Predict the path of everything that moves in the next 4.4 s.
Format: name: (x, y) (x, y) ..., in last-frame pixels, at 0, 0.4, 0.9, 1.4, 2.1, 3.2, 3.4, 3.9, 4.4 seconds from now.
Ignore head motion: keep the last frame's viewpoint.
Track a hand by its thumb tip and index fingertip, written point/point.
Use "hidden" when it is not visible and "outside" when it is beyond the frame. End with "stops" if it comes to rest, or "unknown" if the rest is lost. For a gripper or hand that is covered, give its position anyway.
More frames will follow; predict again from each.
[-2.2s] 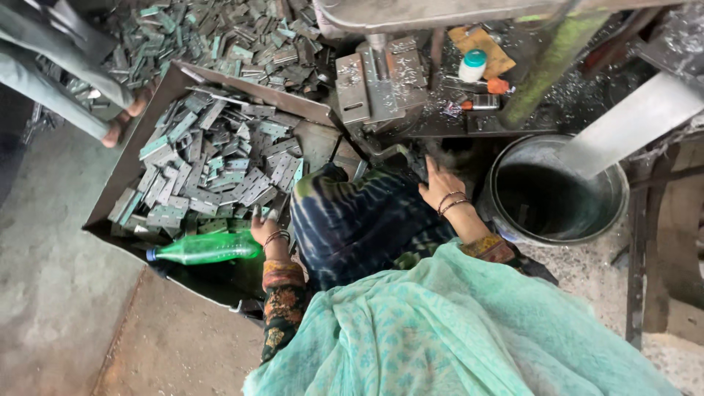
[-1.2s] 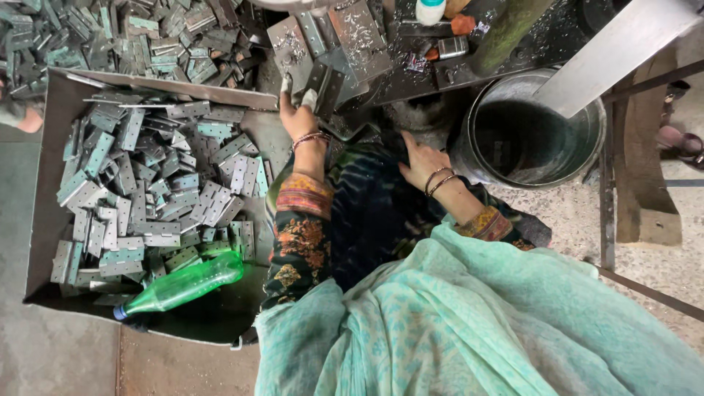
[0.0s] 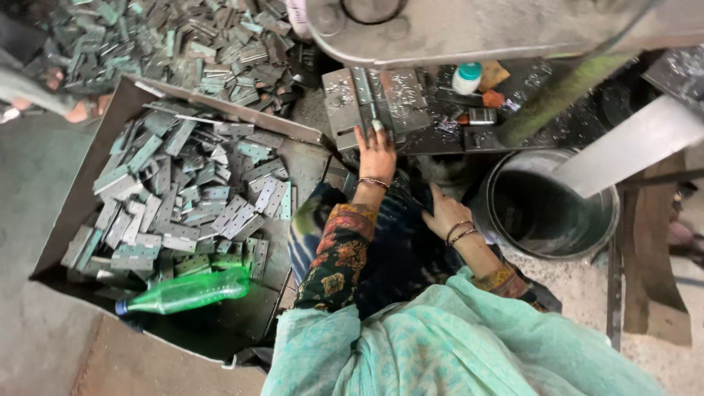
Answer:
green plastic bottle with blue cap: (189, 293) (189, 293) (189, 293) (189, 293) (189, 293) (189, 293) (189, 293) (189, 293) (121, 326)
steel hinge: (372, 110) (370, 93) (367, 88) (366, 104) stops
machine lever with black wrapped handle: (420, 194) (421, 186) (424, 177) (433, 173) hidden (422, 184) stops
left hand: (389, 150)/(384, 136) (387, 144)/(382, 129) (390, 138)/(387, 125) (410, 210)/(404, 184) (385, 351)/(376, 335) (168, 329)/(146, 351) (181, 312)/(163, 332) (174, 307)/(158, 324) (176, 309)/(169, 321)
right hand: (423, 213)/(433, 180) (416, 211)/(428, 180) (411, 211)/(424, 177) (403, 213)/(413, 181) (238, 296)/(209, 287) (261, 325)/(244, 313) (260, 324)/(244, 312) (264, 324)/(248, 313) (210, 307)/(185, 290)

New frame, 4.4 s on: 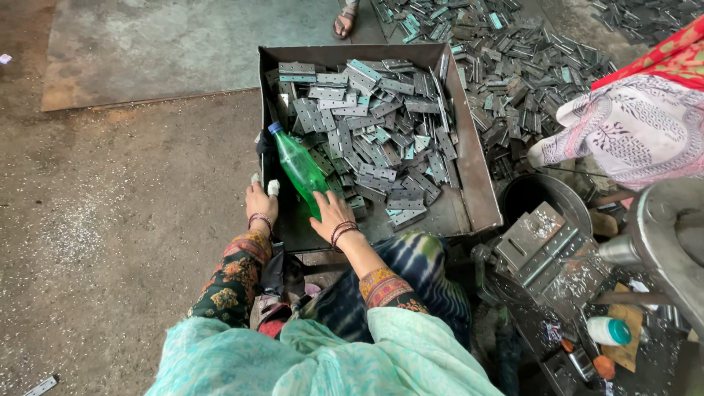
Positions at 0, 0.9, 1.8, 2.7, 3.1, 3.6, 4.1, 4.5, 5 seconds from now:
green plastic bottle with blue cap: (300, 171) (300, 165) (317, 199) (369, 196) stops
small shiny metal tin: (582, 364) (582, 364) (582, 364) (582, 364) (582, 364) (595, 372) (613, 384) (437, 284) (408, 265)
left hand: (275, 184)/(259, 183) (274, 186)/(261, 180) (275, 186)/(265, 180) (265, 164)/(254, 154) (418, 300)/(418, 281) (453, 328)/(460, 302) (467, 317)/(473, 295) (441, 281)/(453, 256) (412, 279)/(408, 251)
right hand: (313, 221)/(316, 191) (308, 202)/(326, 161) (310, 220)/(322, 192) (468, 342)/(470, 327) (585, 352)/(596, 350) (585, 336)/(616, 350) (632, 381)/(654, 391) (434, 297)/(462, 281) (403, 283)/(420, 262)

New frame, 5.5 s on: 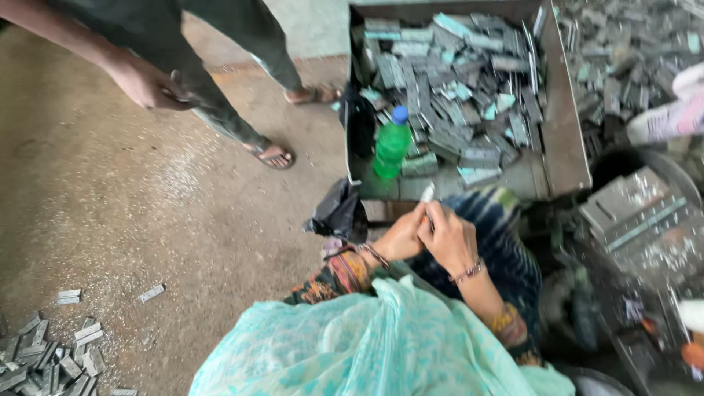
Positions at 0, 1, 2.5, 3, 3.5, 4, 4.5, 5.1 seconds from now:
small shiny metal tin: (427, 221) (429, 219) (494, 219) (500, 220) (495, 228) (504, 240) stops
left hand: (433, 230)/(434, 208) (435, 228)/(431, 198) (490, 227)/(496, 199) (498, 227)/(504, 204) (491, 230)/(497, 211) (493, 250)/(507, 220) (492, 252)/(506, 225) (501, 254)/(509, 227)
right hand: (424, 219)/(428, 213) (422, 213)/(433, 196) (482, 224)/(502, 205) (495, 229)/(512, 211) (496, 240)/(513, 220) (504, 247)/(516, 228) (502, 246)/(513, 230) (502, 256)/(517, 235)

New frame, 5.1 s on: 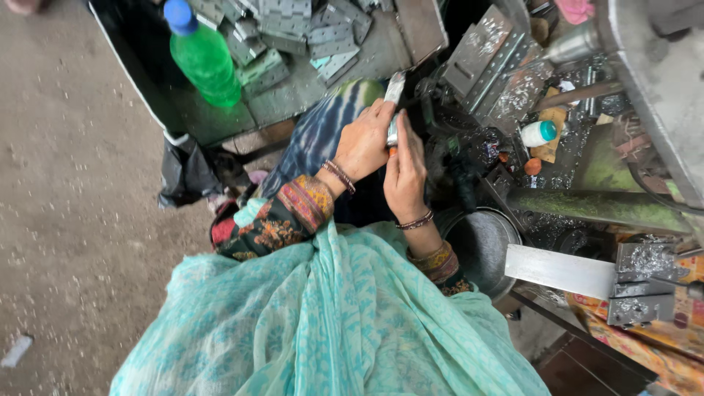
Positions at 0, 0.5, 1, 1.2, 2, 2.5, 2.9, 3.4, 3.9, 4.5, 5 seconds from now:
steel hinge: hidden hidden hidden hidden hidden hidden (321, 27) (322, 38) (309, 24) (453, 57) (464, 51)
small shiny metal tin: (393, 130) (424, 161) (481, 211) (515, 178) (540, 133) stops
machine lever with black wrapped handle: (462, 176) (462, 176) (462, 176) (462, 176) (462, 176) (488, 169) (468, 163) (452, 153) (459, 140) (453, 130) (425, 156)
left hand: (393, 143)/(392, 110) (404, 173)/(417, 147) (419, 185)/(425, 149) (387, 149)/(386, 122) (394, 152)/(392, 124) (348, 96)/(340, 62) (267, 88)/(260, 61) (310, 48)/(320, 31) (286, 32)/(290, 8) (434, 80)/(440, 65) (435, 74)/(439, 63)
right hand: (394, 149)/(402, 119) (413, 169)/(417, 146) (490, 214)/(488, 196) (524, 189)/(516, 175) (504, 139)/(503, 137) (466, 176)/(477, 165) (449, 179)/(472, 162) (434, 174)/(459, 156) (434, 160)/(457, 140) (428, 150)/(453, 132) (406, 163)/(429, 155)

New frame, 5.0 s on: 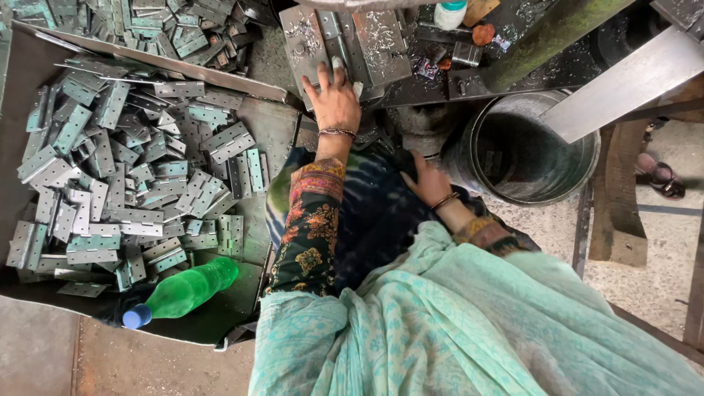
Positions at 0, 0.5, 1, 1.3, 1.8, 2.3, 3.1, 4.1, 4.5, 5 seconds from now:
steel hinge: (344, 64) (344, 51) (340, 40) (340, 38) (339, 39) (334, 31) (359, 71) (378, 76) (358, 81) (353, 55)
machine lever with black wrapped handle: (405, 163) (403, 151) (405, 151) (409, 161) (410, 164) (406, 156) (405, 143) hidden hidden (415, 160)
left hand: (348, 92)/(343, 77) (343, 86)/(341, 65) (337, 75)/(336, 50) (337, 71)/(335, 55) (333, 58)/(330, 40) (332, 46)/(328, 33) (353, 108)/(345, 86) (328, 87)/(314, 61) (372, 99)/(358, 80) (353, 86)/(348, 68)
right hand: (401, 173)/(413, 145) (402, 168)/(416, 147) (404, 170)/(418, 149) (404, 171)/(416, 149) (406, 172)/(419, 149) (405, 168)/(419, 146) (404, 153)/(421, 134) (395, 94)/(394, 79) (394, 117)/(385, 98) (409, 168)/(420, 145)

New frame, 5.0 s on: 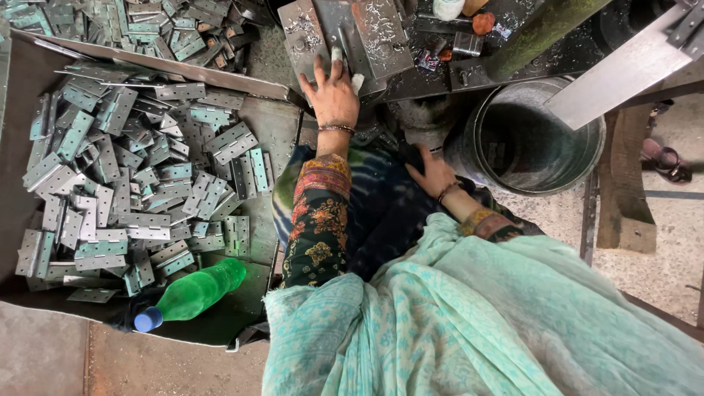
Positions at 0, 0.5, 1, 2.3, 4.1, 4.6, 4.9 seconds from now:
steel hinge: (345, 53) (338, 43) (332, 21) (320, 16) hidden hidden hidden
machine lever with black wrapped handle: (411, 156) (404, 147) (406, 139) (407, 131) (399, 142) (403, 136) (395, 142)
left hand: (347, 84)/(342, 67) (341, 76)/(338, 61) (330, 58)/(328, 37) (334, 56)/(322, 35) unknown
right hand: (406, 165)/(416, 141) (405, 163)/(418, 141) (405, 157)/(420, 135) (409, 146)/(424, 121) (399, 162)/(403, 129) (402, 155)/(406, 120) (396, 164)/(407, 128)

